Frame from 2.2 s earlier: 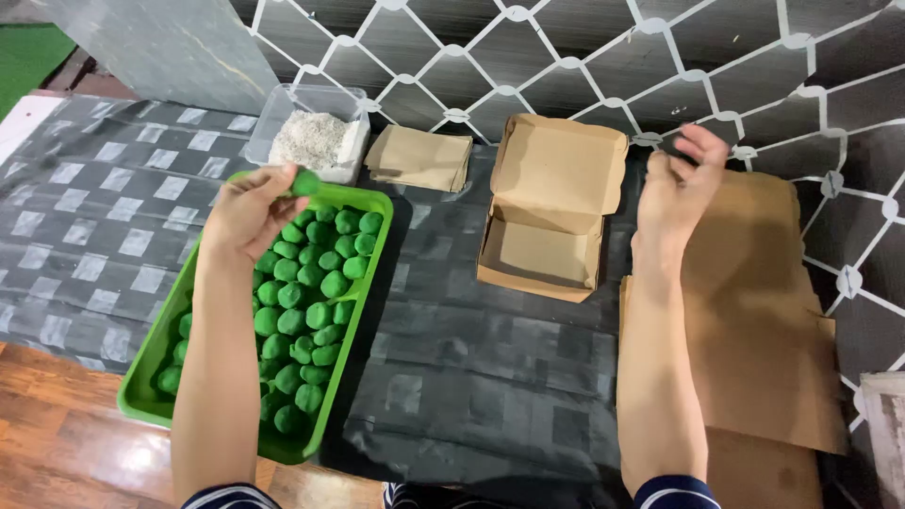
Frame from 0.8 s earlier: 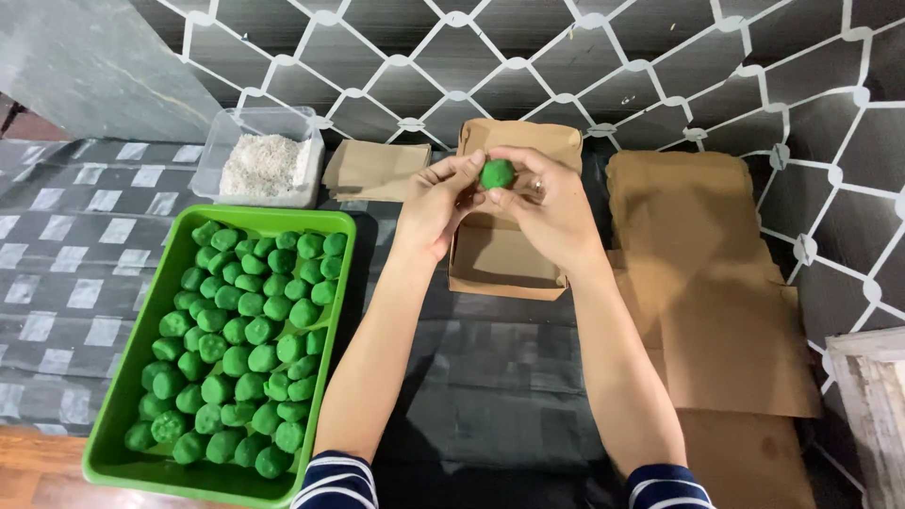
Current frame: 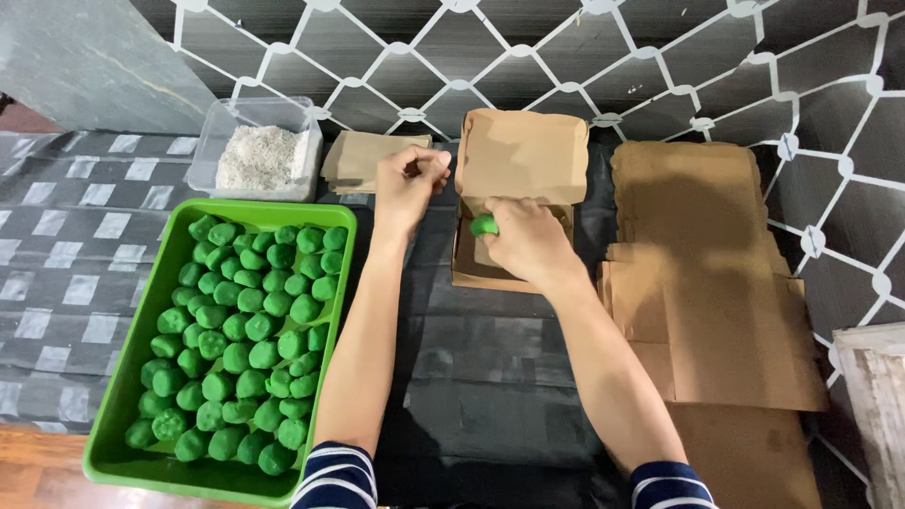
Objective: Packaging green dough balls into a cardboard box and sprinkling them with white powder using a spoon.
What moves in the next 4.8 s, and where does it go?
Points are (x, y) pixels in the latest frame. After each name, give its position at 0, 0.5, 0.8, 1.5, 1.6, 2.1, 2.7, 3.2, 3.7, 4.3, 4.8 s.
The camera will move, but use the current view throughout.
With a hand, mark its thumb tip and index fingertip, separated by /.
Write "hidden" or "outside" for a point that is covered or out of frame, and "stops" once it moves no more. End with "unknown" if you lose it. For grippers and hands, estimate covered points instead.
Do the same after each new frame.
left hand: (449, 156)/(447, 156) (451, 172)/(451, 180) (456, 178)/(454, 188) (455, 189)/(455, 202) (456, 193)/(457, 203) (431, 188)/(430, 190) (256, 116)/(269, 115) (240, 138)/(221, 159) (209, 184)/(225, 185) (258, 269)/(259, 246) (231, 230)/(240, 213)
right hand: (489, 237)/(487, 219) (475, 240)/(489, 230) (485, 238)/(502, 234) (490, 244)/(499, 237) (490, 246)/(499, 238) (558, 175)/(555, 186) (598, 172)/(595, 159) (565, 200)/(566, 171) (562, 205)/(560, 172) (562, 210)/(560, 176) (566, 218)/(566, 179)

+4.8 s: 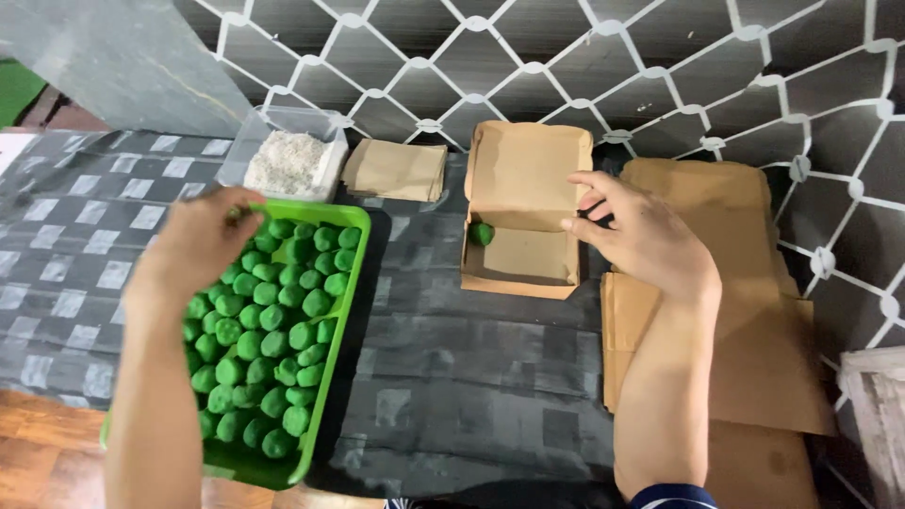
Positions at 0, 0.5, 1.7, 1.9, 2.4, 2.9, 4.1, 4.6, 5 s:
green dough ball: hidden (493, 148) (520, 229) (511, 235) stops
left hand: (255, 221)/(265, 207) (482, 152)/(521, 125) (306, 135)/(304, 117) (407, 127)/(404, 126) (458, 218)/(450, 226) (449, 221)/(456, 223) (470, 222)/(450, 224) (452, 169)/(433, 207) (306, 215)/(297, 219)
right hand: (569, 223)/(571, 186) (521, 200)/(537, 134) (521, 243)/(506, 223) (510, 249)/(511, 226) (515, 249)/(527, 243) (519, 243)/(535, 247) (525, 242)/(535, 250) (600, 192)/(617, 198) (657, 200)/(636, 173)

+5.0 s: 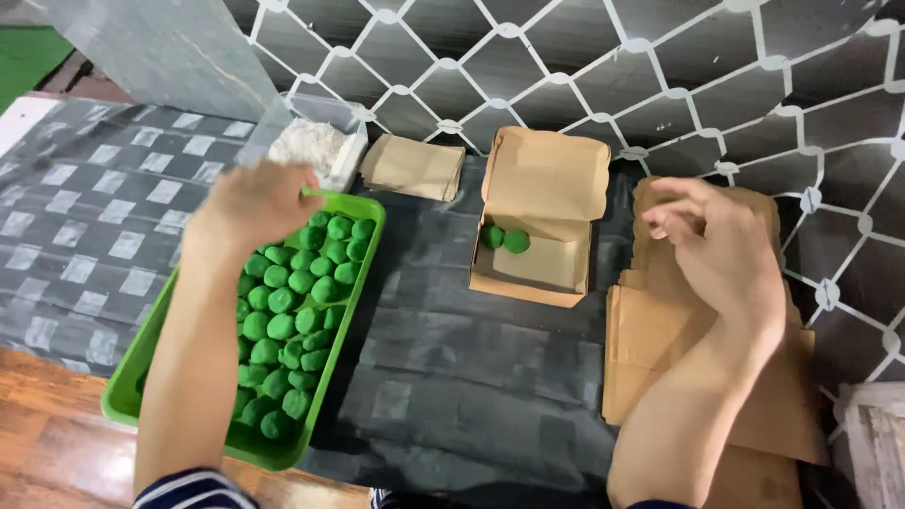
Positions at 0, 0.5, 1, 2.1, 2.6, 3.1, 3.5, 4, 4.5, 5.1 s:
green dough ball: hidden hidden hidden (562, 175) (657, 153) (606, 170) (564, 202) (551, 225) (540, 244) (541, 242)
left hand: (324, 201)/(313, 204) (306, 252)/(308, 218) (318, 235)/(323, 216) (560, 194)/(577, 153) (461, 162)/(463, 158) (328, 146)/(320, 120) (337, 110)/(328, 80) (491, 218)/(465, 213) (497, 241)/(469, 227) (491, 247)/(476, 212)
right hand: (668, 216)/(650, 188) (631, 240)/(640, 186) (625, 242)/(642, 191) (548, 193)/(567, 132) (636, 175)/(656, 128) (591, 189)/(597, 150) (559, 221)/(554, 191) (542, 252)/(543, 245) (568, 251)/(553, 250) (567, 257)/(555, 253)

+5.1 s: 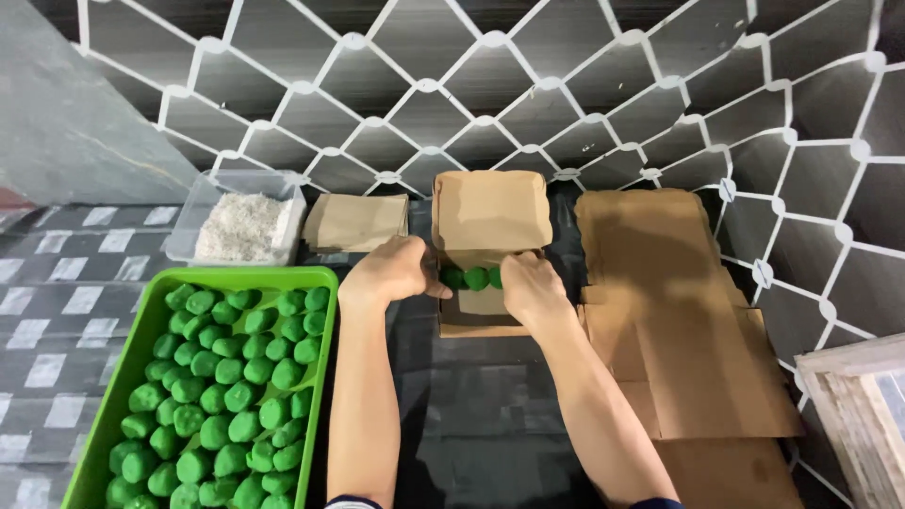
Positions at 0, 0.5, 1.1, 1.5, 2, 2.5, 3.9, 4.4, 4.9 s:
green dough ball: (259, 321) (259, 321) (259, 321) (259, 321) (259, 321) (259, 321) (273, 298) (472, 257) (514, 253)
left hand: (450, 298)/(429, 263) (462, 286)/(435, 261) (450, 271)/(437, 274) (430, 259)/(428, 270) (443, 272)/(426, 274) (418, 272)/(439, 264) (260, 302)/(292, 279) (459, 283)/(482, 239) (513, 270)/(502, 223)
right hand: (526, 287)/(514, 284) (522, 291)/(515, 297) (513, 297)/(521, 311) (542, 262)/(542, 276) (514, 289)/(511, 301) (504, 266)/(500, 281) (549, 247)/(535, 219) (545, 268)/(518, 234) (524, 272)/(510, 242)

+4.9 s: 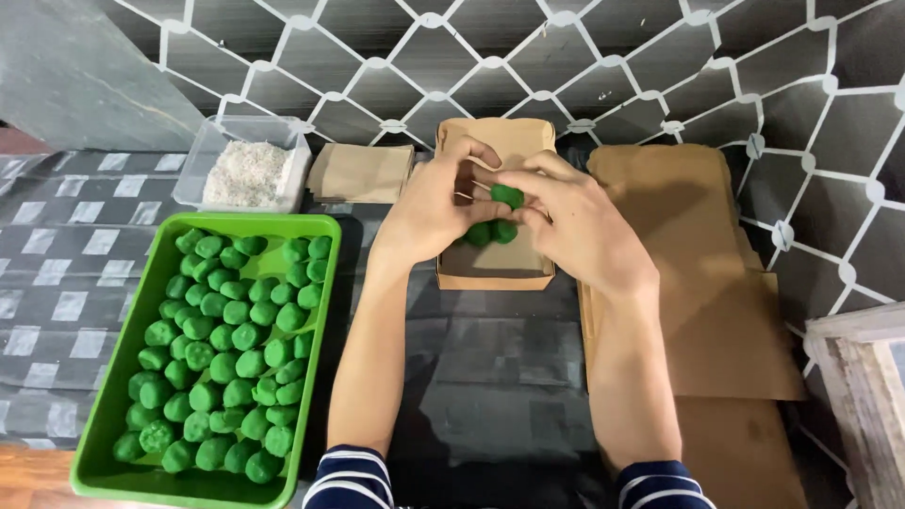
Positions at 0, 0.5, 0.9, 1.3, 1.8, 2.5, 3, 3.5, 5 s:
green dough ball: (506, 195) (517, 217) (512, 242) (517, 245) (522, 242) (524, 234) stops
left hand: (506, 213)/(497, 165) (481, 233)/(467, 223) (493, 252)/(488, 244) (491, 247)/(486, 245) (500, 265)/(499, 258) (498, 264)/(498, 261) (501, 263)/(505, 257) (460, 218)/(471, 214) (436, 216)/(457, 201)
right hand: (517, 215)/(503, 183) (519, 235)/(513, 209) (530, 244)/(526, 241) (527, 225)/(521, 226) (524, 214)/(554, 203) (533, 230)/(550, 207) (544, 231)/(552, 210) (550, 204)/(562, 190) (558, 225)/(560, 197)

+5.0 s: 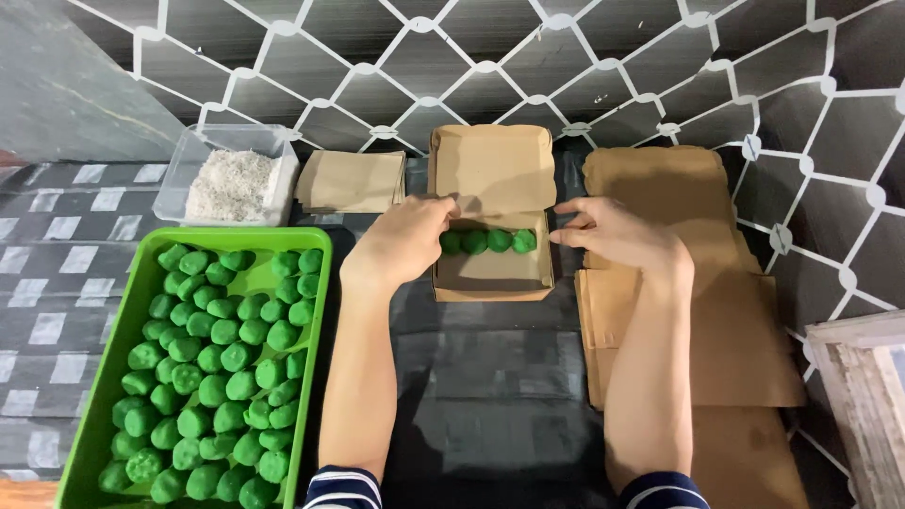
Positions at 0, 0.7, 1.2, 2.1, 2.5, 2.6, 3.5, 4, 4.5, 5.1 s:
green dough ball: (221, 273) (221, 273) (221, 273) (221, 273) (221, 273) (221, 273) (340, 272) (492, 234) (472, 243) (459, 267)
left hand: (432, 230)/(453, 213) (507, 276)/(502, 279) (510, 278)/(506, 273) (517, 266)/(507, 211) (111, 190)/(97, 203) (154, 213)/(164, 213) (334, 289)/(355, 254) (484, 243)/(487, 218) (416, 198)/(408, 211) (443, 239)/(432, 224)
right hand: (558, 237)/(559, 206) (543, 247)/(542, 223) (548, 254)/(560, 260) (584, 217)/(592, 248) (624, 226)/(567, 200) (599, 220)/(564, 182) (507, 272)/(491, 198) (492, 253)/(477, 216) (475, 258)/(472, 229) (457, 256)/(461, 256)

